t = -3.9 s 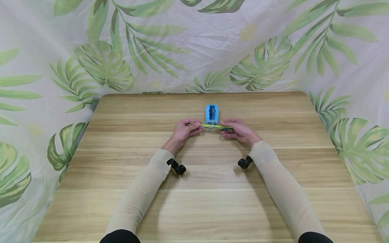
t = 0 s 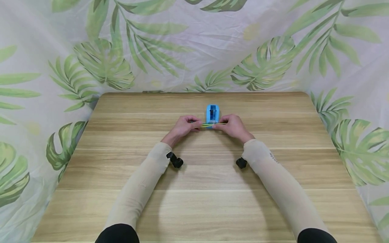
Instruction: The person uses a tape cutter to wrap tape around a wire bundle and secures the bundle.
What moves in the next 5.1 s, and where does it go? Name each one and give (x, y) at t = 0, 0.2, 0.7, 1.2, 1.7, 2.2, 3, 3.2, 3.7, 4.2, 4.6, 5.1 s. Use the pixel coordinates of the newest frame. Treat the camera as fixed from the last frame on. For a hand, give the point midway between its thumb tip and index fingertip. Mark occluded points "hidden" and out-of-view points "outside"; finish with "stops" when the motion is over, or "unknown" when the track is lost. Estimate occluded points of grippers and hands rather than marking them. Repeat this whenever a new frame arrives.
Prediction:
left hand: (195, 122) (195, 118) (202, 114) (203, 115) (204, 115) (204, 116) (204, 115) (204, 114) (201, 118) (200, 126) (199, 127) (197, 128)

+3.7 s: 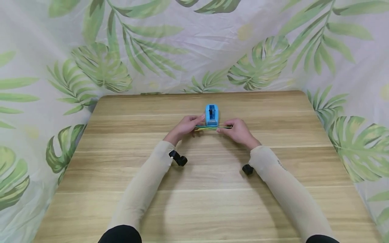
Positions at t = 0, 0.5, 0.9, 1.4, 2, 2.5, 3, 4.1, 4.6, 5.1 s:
green and yellow wire bundle: (212, 128) (211, 129) (210, 130) (209, 130) (208, 129) (207, 130) (207, 130) (207, 132) (207, 130) (202, 132)
left hand: (198, 118) (198, 127) (196, 128) (195, 128) (194, 129) (194, 128) (194, 128) (194, 131) (190, 129) (184, 131)

